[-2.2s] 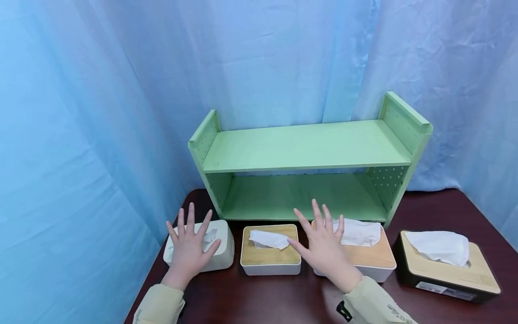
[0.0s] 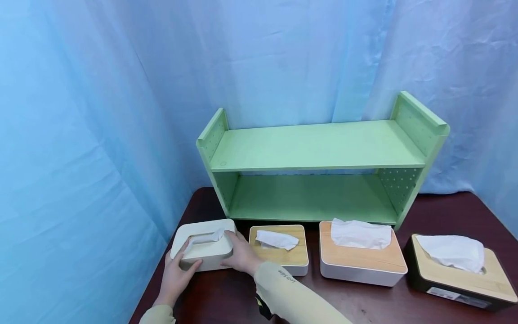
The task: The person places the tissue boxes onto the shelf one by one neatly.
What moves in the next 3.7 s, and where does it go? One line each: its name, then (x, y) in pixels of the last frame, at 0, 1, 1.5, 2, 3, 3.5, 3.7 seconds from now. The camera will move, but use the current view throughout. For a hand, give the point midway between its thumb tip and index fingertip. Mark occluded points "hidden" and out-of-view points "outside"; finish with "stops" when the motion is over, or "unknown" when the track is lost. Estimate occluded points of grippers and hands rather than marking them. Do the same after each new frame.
all-white rounded tissue box: (204, 244) (201, 234) (208, 226) (238, 224) (271, 200) (271, 166) (272, 162)
left hand: (200, 248) (195, 240) (201, 235) (228, 233) (257, 211) (256, 176) (257, 170)
right hand: (226, 246) (225, 237) (232, 228) (262, 227) (298, 207) (302, 173) (301, 168)

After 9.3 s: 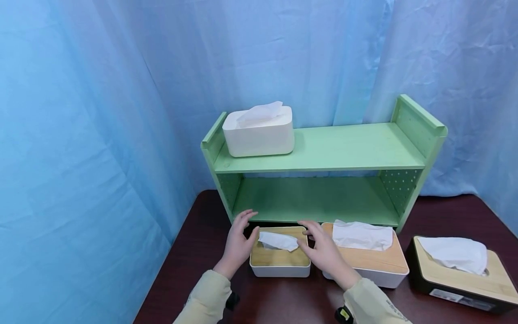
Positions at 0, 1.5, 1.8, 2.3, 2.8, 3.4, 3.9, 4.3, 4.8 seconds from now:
white tissue box with yellow bamboo lid: (280, 251) (279, 251) (279, 251) (278, 250) (274, 245) (269, 235) (280, 229) (298, 221) (320, 213)
left hand: (263, 218) (268, 249) (268, 250) (267, 250) (263, 245) (256, 236) (265, 232) (282, 224) (302, 216)
right hand: (302, 231) (292, 251) (293, 252) (292, 252) (289, 247) (286, 236) (297, 230) (316, 224) (339, 214)

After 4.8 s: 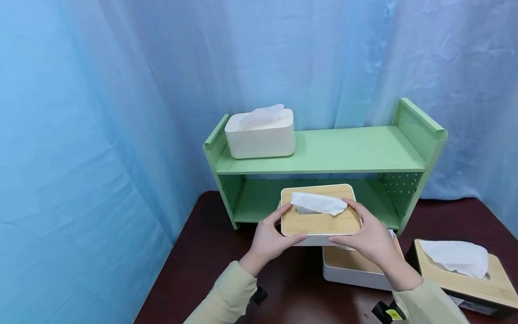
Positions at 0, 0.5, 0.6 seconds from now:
white tissue box with yellow bamboo lid: (320, 215) (338, 204) (339, 200)
left hand: (302, 217) (316, 207) (317, 204)
right hand: (339, 216) (358, 205) (361, 202)

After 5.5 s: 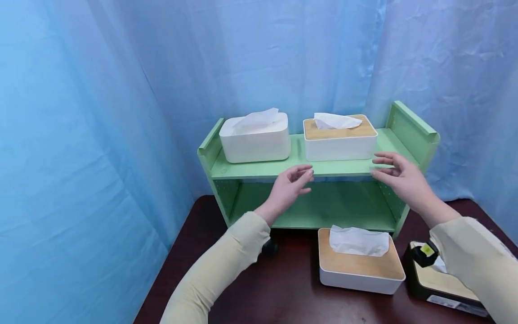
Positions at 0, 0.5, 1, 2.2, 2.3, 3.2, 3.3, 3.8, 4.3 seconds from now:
left hand: (317, 169) (310, 192) (309, 212) (327, 240) (331, 244) (336, 254) (336, 254) (336, 254) (331, 250)
right hand: (375, 160) (376, 183) (366, 222) (392, 244) (391, 248) (384, 258) (384, 258) (383, 257) (377, 254)

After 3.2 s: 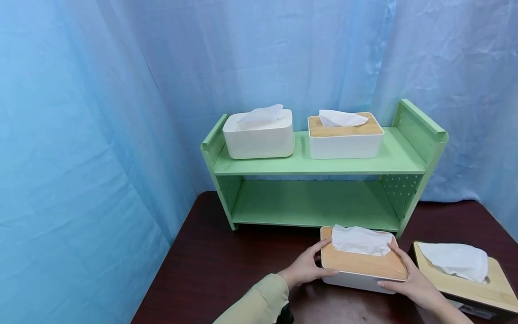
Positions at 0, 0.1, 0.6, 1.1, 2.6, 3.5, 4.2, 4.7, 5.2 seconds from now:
white tissue box with peach wood lid: (363, 258) (363, 258) (363, 258) (357, 255) (299, 239) (278, 224) (276, 216) (274, 210) (273, 207)
left hand: (338, 253) (339, 253) (339, 253) (334, 249) (279, 237) (260, 224) (258, 212) (254, 206) (252, 206)
right hand: (387, 258) (387, 258) (386, 257) (380, 254) (323, 241) (304, 224) (302, 210) (299, 205) (306, 203)

